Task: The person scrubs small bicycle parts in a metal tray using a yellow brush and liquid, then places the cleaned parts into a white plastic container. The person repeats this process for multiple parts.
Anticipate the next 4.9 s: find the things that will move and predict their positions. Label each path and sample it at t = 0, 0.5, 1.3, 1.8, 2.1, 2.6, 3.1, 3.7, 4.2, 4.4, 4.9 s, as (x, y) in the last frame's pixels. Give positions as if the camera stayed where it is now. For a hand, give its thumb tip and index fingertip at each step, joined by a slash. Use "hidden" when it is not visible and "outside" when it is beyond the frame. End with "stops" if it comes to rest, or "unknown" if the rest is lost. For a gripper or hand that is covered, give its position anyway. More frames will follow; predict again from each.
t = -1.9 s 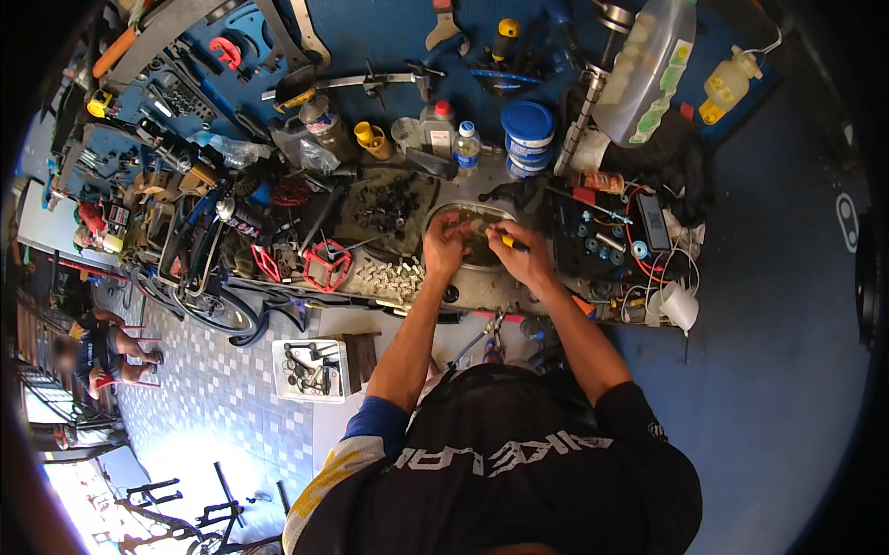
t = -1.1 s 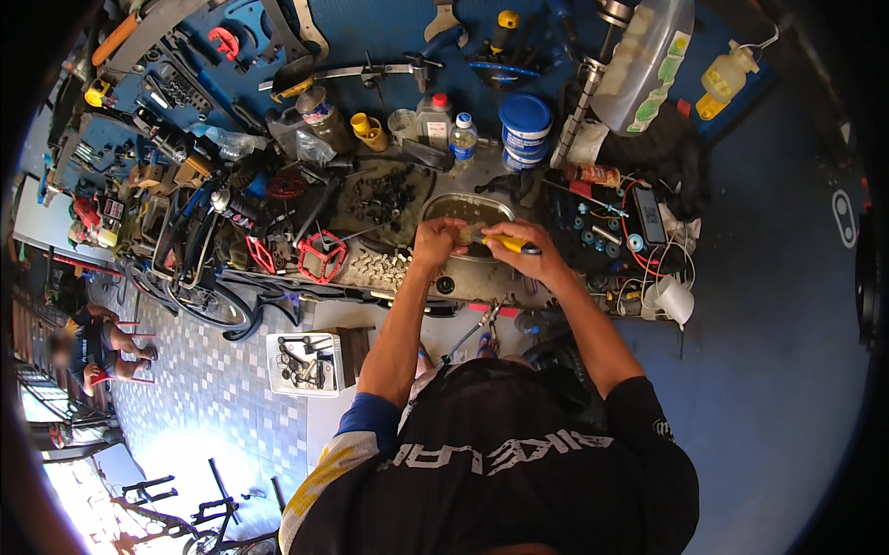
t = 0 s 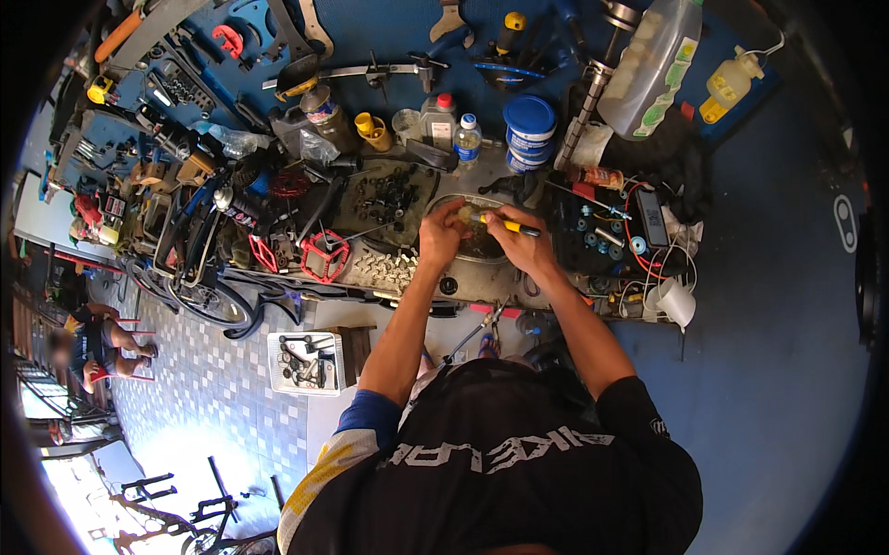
yellow-handled brush: (504, 223) (503, 240) (516, 240) (505, 224) (502, 234) (501, 240) (512, 255) (504, 233) (515, 242) (506, 256) (506, 226)
left hand: (462, 222)/(461, 204) (454, 228)/(455, 220) (461, 226)/(459, 214) (457, 219)/(453, 205) (457, 221)/(453, 215) (454, 229)/(458, 224) (461, 226)/(465, 215) (456, 220)/(457, 203) (462, 211)/(467, 208) (463, 220)/(470, 216) (456, 226)/(449, 202)
right hand: (489, 218)/(495, 223) (488, 240)/(489, 230) (507, 240)/(515, 235) (491, 216)/(492, 227) (487, 230)/(490, 226) (486, 240)/(485, 231) (504, 252)/(509, 247) (489, 223)/(494, 228) (502, 237)/(504, 238) (502, 258)/(509, 252) (489, 223)/(488, 223)

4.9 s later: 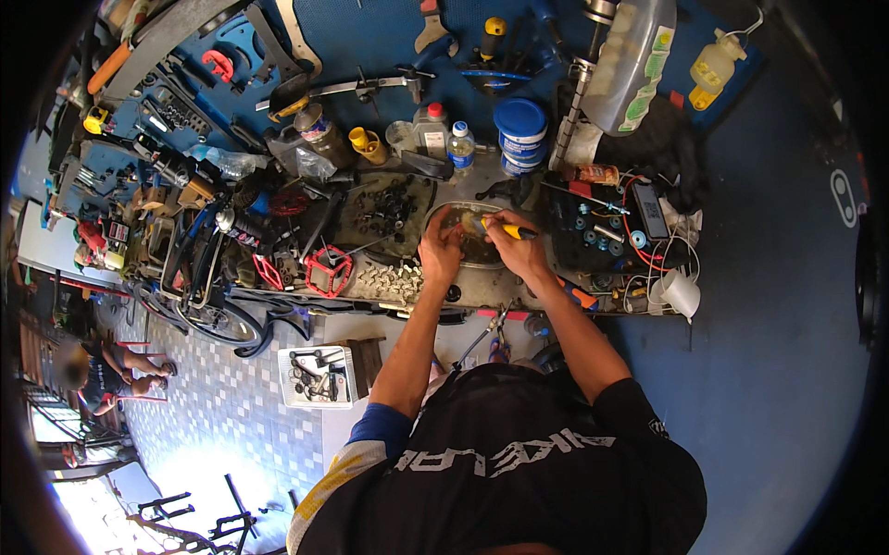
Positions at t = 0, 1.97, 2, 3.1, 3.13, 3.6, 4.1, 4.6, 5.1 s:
yellow-handled brush: (504, 228) (504, 247) (507, 243) (509, 243) (509, 246) (501, 235) (515, 248) (508, 233) (505, 242)
left hand: (455, 232)/(446, 208) (463, 239)/(464, 223) (465, 239)/(466, 225) (454, 233)/(451, 224) (453, 233)/(451, 224) (462, 236)/(467, 220) (464, 237)/(472, 230) (466, 232)/(464, 218) (459, 233)/(464, 229)
right hand: (487, 226)/(486, 226) (494, 243)/(492, 235) (495, 243)/(492, 235) (494, 242)/(501, 241) (497, 246)/(504, 243) (485, 230)/(488, 226) (507, 247)/(514, 241) (494, 231)/(496, 230) (491, 246)/(492, 234)

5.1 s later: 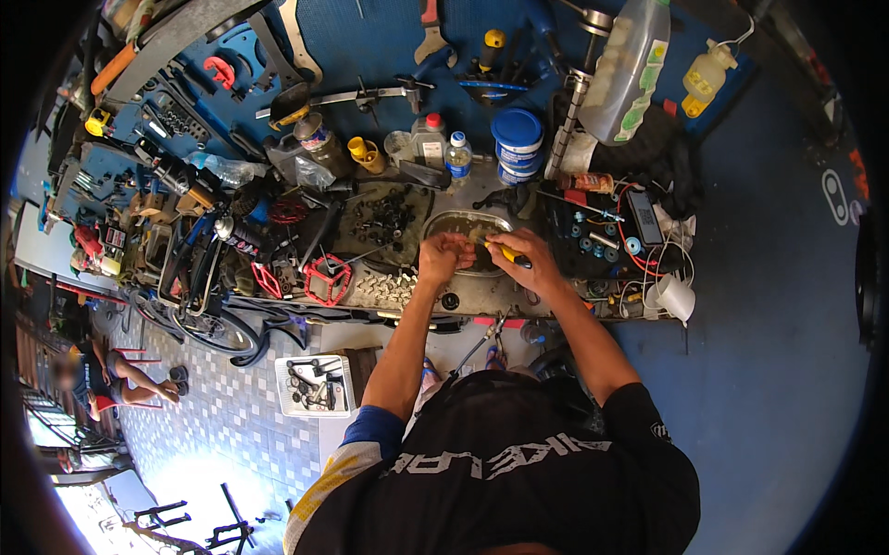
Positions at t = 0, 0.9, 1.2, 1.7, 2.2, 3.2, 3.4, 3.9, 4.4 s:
small metal bicycle part: (465, 247) (465, 237) (464, 233) (468, 234) (470, 201) (324, 464) (319, 470) stops
air blow gun with hose: (496, 329) (496, 329) (496, 329) (496, 329) (496, 329) (464, 308) (362, 421) (318, 492) (321, 495)
left hand: (458, 242)/(463, 239) (465, 242)/(466, 222) (462, 236)/(459, 218) (468, 228)/(469, 223) (478, 196)/(480, 184) (319, 462)/(319, 456) (313, 469)/(313, 465) stops
right hand: (491, 255)/(491, 243) (485, 245)/(485, 237) (494, 234)/(496, 240) (500, 256)/(499, 241) (563, 285)/(559, 276) (444, 325)/(455, 314) (350, 429)/(364, 400) (323, 496)/(329, 485) (330, 492)/(336, 481)

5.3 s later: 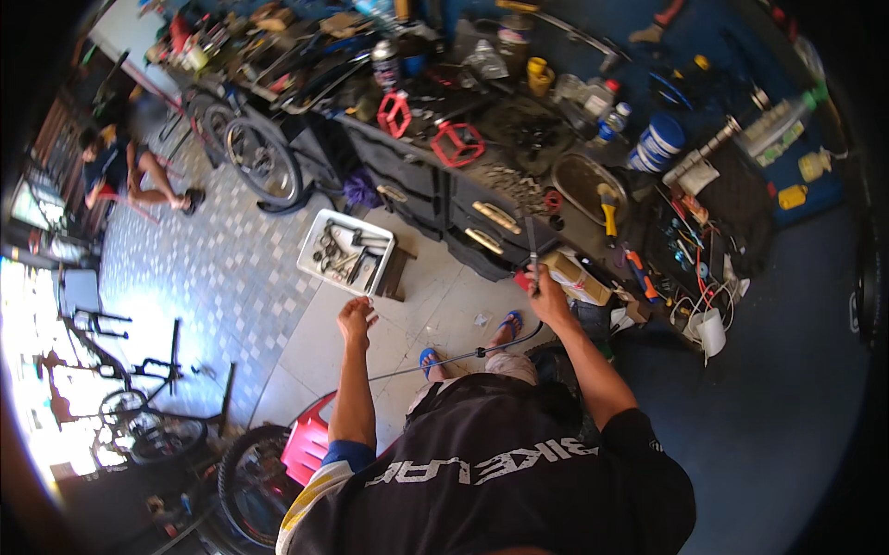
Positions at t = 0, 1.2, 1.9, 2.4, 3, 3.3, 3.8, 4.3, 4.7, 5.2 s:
yellow-handled brush: (608, 212) (608, 212) (608, 212) (606, 217) (624, 198) (617, 198) (612, 208) (616, 210) stops
small metal bicycle part: (365, 307) (356, 292) (317, 268) hidden hidden hidden hidden hidden hidden hidden
air blow gun with hose: (535, 272) (569, 270) stops
left hand: (364, 301)/(366, 298) (362, 286)/(361, 290) (323, 268)/(317, 269) (535, 176)/(538, 171) (560, 195)/(563, 190) (567, 182)/(571, 179) (572, 185)/(571, 184) (574, 186)/(574, 181) (576, 186)/(578, 186) (578, 194)/(580, 190)
right hand: (528, 285)/(528, 270) (597, 331)/(603, 326) (612, 241)/(613, 243) (597, 241)/(619, 227) (626, 203)/(630, 198) (616, 198)/(620, 196) (603, 205)/(608, 204) (609, 208)/(614, 206) stops

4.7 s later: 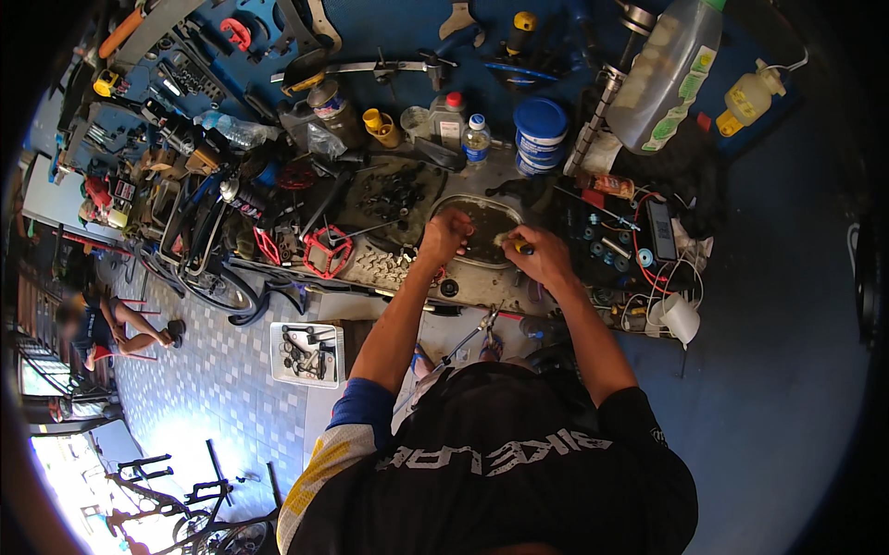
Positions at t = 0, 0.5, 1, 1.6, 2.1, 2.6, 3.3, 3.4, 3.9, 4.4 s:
yellow-handled brush: (518, 246) (519, 241) (511, 229) (529, 229) (528, 242) (527, 244) (522, 245) stops
left hand: (466, 228)/(469, 225) (470, 236)/(472, 229) (466, 224)/(463, 205) (467, 231)/(469, 219) (476, 247)/(483, 240) (483, 271)/(485, 245) (456, 246)/(464, 240) (458, 235)/(465, 228) (467, 227)/(468, 213) (466, 237)/(468, 230)
right hand: (506, 248)/(515, 238) (505, 242)/(517, 235) (490, 221)/(492, 227) (514, 223)/(516, 222) (516, 239)/(520, 235) (517, 242)/(521, 238) (510, 243)/(514, 240) stops

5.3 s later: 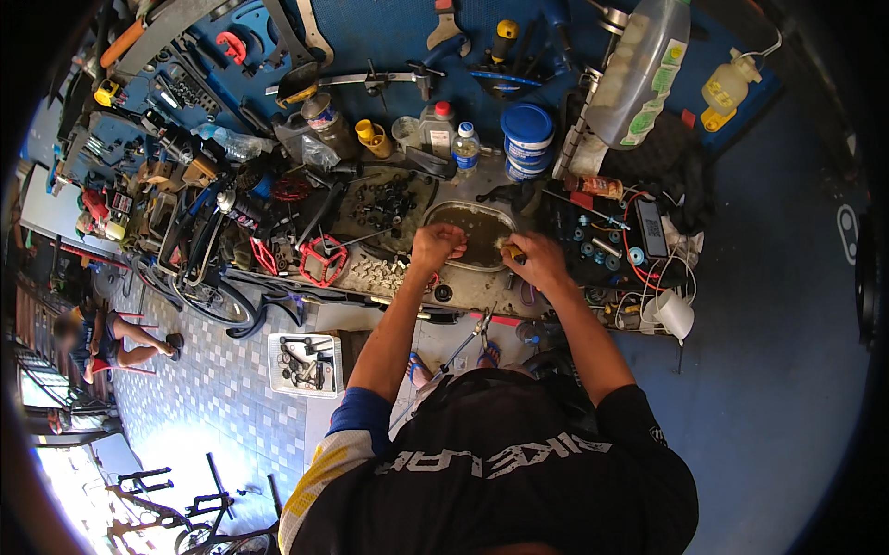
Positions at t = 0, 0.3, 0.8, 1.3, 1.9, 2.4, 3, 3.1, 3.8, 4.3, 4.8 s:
yellow-handled brush: (511, 251) (499, 236) (505, 241) (508, 245) (509, 243) (507, 256) (508, 242) (509, 243) (517, 241) (514, 240) (507, 236)
right hand: (503, 253)/(510, 243) (481, 231)/(486, 233) (488, 238)/(492, 232) (495, 246)/(497, 233) (492, 243)/(496, 236) (497, 262)/(501, 250) (488, 241)/(489, 237) (489, 242)/(489, 237) (501, 238)/(502, 232) (493, 241)/(501, 236) (490, 234)/(493, 228)

